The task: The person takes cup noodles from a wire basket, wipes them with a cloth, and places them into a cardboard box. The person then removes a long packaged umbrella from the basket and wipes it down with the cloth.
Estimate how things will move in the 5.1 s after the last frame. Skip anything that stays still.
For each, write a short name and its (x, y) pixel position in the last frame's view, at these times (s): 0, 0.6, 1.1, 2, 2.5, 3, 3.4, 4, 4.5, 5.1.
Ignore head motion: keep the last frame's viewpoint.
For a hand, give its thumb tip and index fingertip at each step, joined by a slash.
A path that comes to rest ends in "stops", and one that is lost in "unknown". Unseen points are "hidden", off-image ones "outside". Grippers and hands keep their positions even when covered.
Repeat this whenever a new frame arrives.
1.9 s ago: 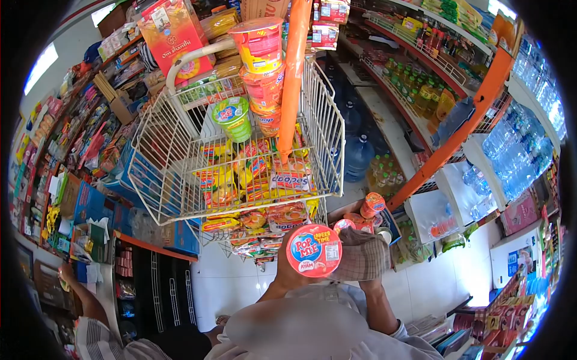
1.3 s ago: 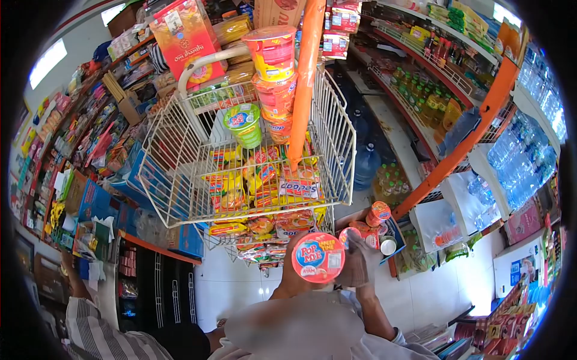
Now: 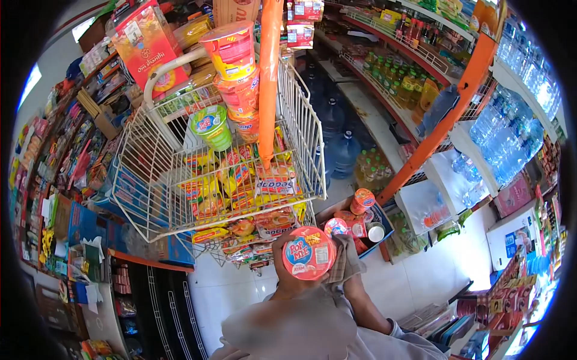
red Pop Mie noodle cup: (309, 254) (319, 251) (331, 251) (334, 268) (324, 264) (336, 255) (329, 252) (343, 289) (333, 247) (338, 276)
grey checked cloth: (345, 259) (349, 263) (355, 264) (350, 262) (340, 265) (346, 277) (340, 262) (356, 277) (348, 260) (347, 260)
left hand: (326, 272)/(290, 236) (329, 270)/(300, 235) (326, 250)/(317, 229) (342, 271)/(339, 239) (332, 269)/(331, 236) (334, 258)/(333, 225) (343, 262)/(326, 230) (345, 297)/(362, 257) (344, 258)/(333, 231) (343, 288)/(355, 242)
right hand: (340, 251)/(339, 237) (334, 253)/(345, 234) (328, 267)/(346, 237) (337, 255)/(338, 240) (326, 265)/(332, 244) (332, 259)/(336, 237) (333, 268)/(339, 243) (341, 270)/(328, 259) (334, 268)/(343, 234) (318, 270)/(318, 250)

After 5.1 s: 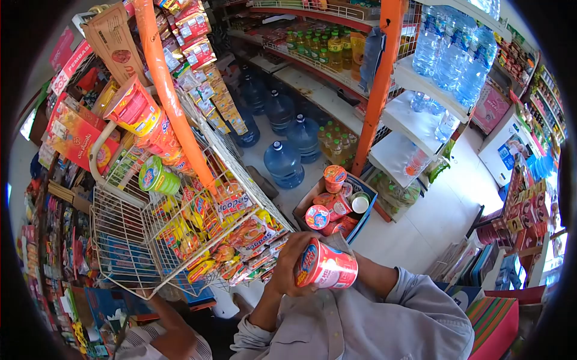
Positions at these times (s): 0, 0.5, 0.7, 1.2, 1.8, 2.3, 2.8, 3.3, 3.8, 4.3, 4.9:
red Pop Mie noodle cup: (326, 266) (306, 254) (298, 245) (309, 258) (307, 251) (307, 242) (314, 238) (319, 239) (332, 202) (322, 193) (322, 193)
grey checked cloth: (337, 244) (330, 254) (315, 253) (340, 259) (336, 251) (336, 244) (346, 220) (347, 244) (348, 217) (344, 216) (353, 237)
left hand: (320, 286)/(315, 236) (309, 253)/(304, 234) (301, 240)/(296, 231) (306, 267)/(300, 228) (298, 249)/(296, 230) (285, 236)/(295, 228) (284, 229)/(302, 220) (315, 237)/(303, 224) (313, 257)/(305, 244) (279, 279)/(272, 269) (165, 184)/(137, 182)
right hand: (312, 264)/(305, 245) (329, 268)/(313, 242) (316, 263)/(311, 234) (323, 253)/(310, 250) (327, 258)/(320, 246) (329, 252)/(327, 236) (333, 231)/(335, 216) (339, 234)/(332, 237) (343, 196)/(332, 202) (345, 200)/(341, 204) (361, 213)/(356, 215)

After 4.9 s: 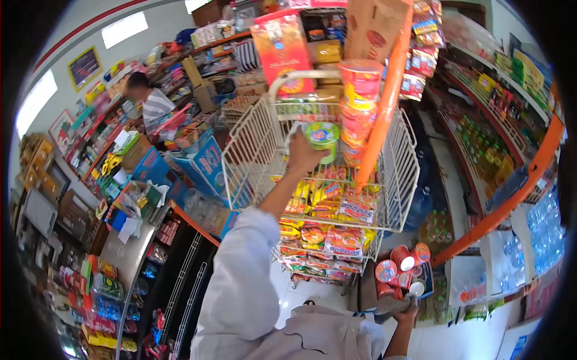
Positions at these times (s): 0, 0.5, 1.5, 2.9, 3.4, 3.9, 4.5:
green Pop Mie noodle cup: (323, 141) (318, 136) (392, 282) (386, 291) (390, 282) (392, 282) (386, 302)
grey checked cloth: (392, 307) (404, 305) (451, 286) (401, 287) (402, 305) (407, 298) (401, 317)
left hand: (328, 152)/(305, 128) (329, 138)/(302, 128) (389, 306)/(397, 259) (390, 305)/(404, 271) (389, 308)/(397, 258) (408, 297)/(408, 256) (395, 304)/(415, 282)
right hand: (413, 296)/(409, 294) (417, 306)/(416, 294) (461, 282)/(459, 261) (411, 275)/(401, 267) (392, 290)/(402, 275) (402, 293)/(425, 280) (390, 301)/(395, 283)

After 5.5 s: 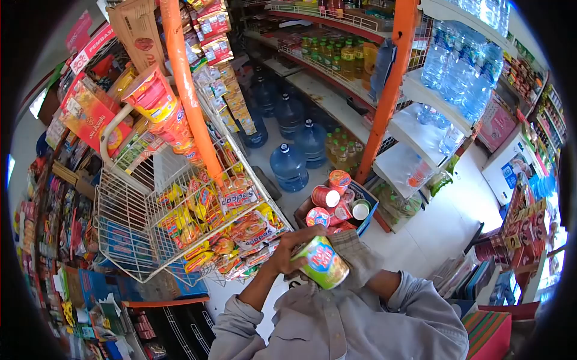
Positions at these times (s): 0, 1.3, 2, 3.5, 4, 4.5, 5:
green Pop Mie noodle cup: (322, 263) (311, 232) (323, 221) (336, 244) (326, 251) (331, 238) (338, 237)
grey checked cloth: (355, 256) (337, 228) (323, 239) (340, 223) (355, 235) (354, 228) (360, 226)
left hand: (311, 262)/(324, 235) (290, 224)/(298, 217) (330, 231)/(323, 213) (343, 252)/(339, 228) (320, 254)/(339, 245) (343, 262)/(343, 241) (322, 243)/(350, 240)
right hand: (331, 254)/(326, 243) (330, 234)/(333, 219) (337, 248)/(337, 233) (334, 231)/(342, 212) (342, 240)/(351, 220) (342, 231)/(356, 214) (356, 231)/(357, 204)

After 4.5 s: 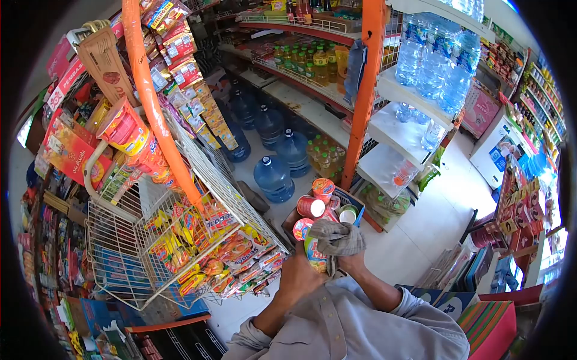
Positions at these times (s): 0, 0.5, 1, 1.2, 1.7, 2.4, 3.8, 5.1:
green Pop Mie noodle cup: (316, 252) (322, 252) (319, 256) (316, 252) (306, 250) (328, 232) (333, 233) (333, 233)
grey checked cloth: (338, 239) (342, 238) (339, 237) (337, 237) (347, 237) (347, 217) (385, 222) (266, 283)
left hand: (328, 276)/(328, 254) (304, 260)/(334, 252) (314, 270)/(326, 254) (326, 273)/(321, 252) (313, 268)/(296, 244) (312, 277)/(296, 253) (135, 127)/(107, 129) (280, 288)/(260, 263)
right hand: (326, 243)/(339, 225) (338, 244)/(337, 216) (331, 246)/(320, 241) (330, 244)/(322, 238) (346, 230)/(341, 226) (332, 240)/(340, 227) (403, 220)/(389, 211) (273, 295)/(260, 258)

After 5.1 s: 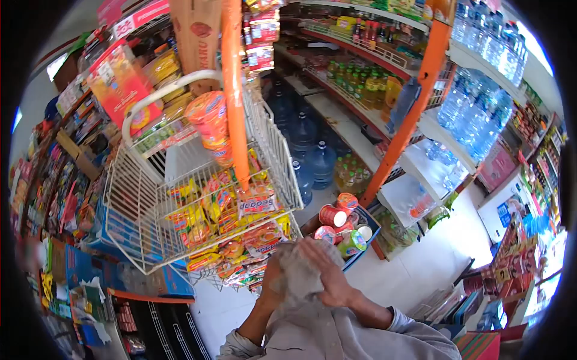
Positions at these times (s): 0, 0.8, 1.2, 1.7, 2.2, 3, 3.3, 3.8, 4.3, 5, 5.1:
orange and yellow Sedaap noodle cup: hidden (317, 254) (326, 261) (313, 247) (320, 257) (336, 251) (339, 249) (343, 258) (348, 246) (340, 266) (340, 253)
grey checked cloth: (305, 270) (334, 263) (357, 248) (315, 274) (351, 243) (377, 247) (363, 260) (363, 259) (370, 260) (366, 279) (368, 267)
left hand: (302, 282)/(290, 253) (319, 272)/(306, 246) (336, 281)/(321, 248) (309, 264)/(297, 246) (338, 274)/(325, 247) (333, 254)/(330, 238) (351, 254)/(323, 227) (352, 280)/(345, 236) (364, 265)/(344, 228) (336, 286)/(352, 242) (336, 274)/(340, 229)
right hand: (306, 283)/(305, 244) (336, 275)/(329, 260) (341, 250)/(339, 236) (331, 284)/(325, 253) (334, 259)/(333, 246) (368, 217)/(356, 218) (361, 237)/(357, 225) (350, 251)/(347, 237) (356, 238)/(346, 233) (339, 262)/(333, 251) (341, 252)/(342, 236)

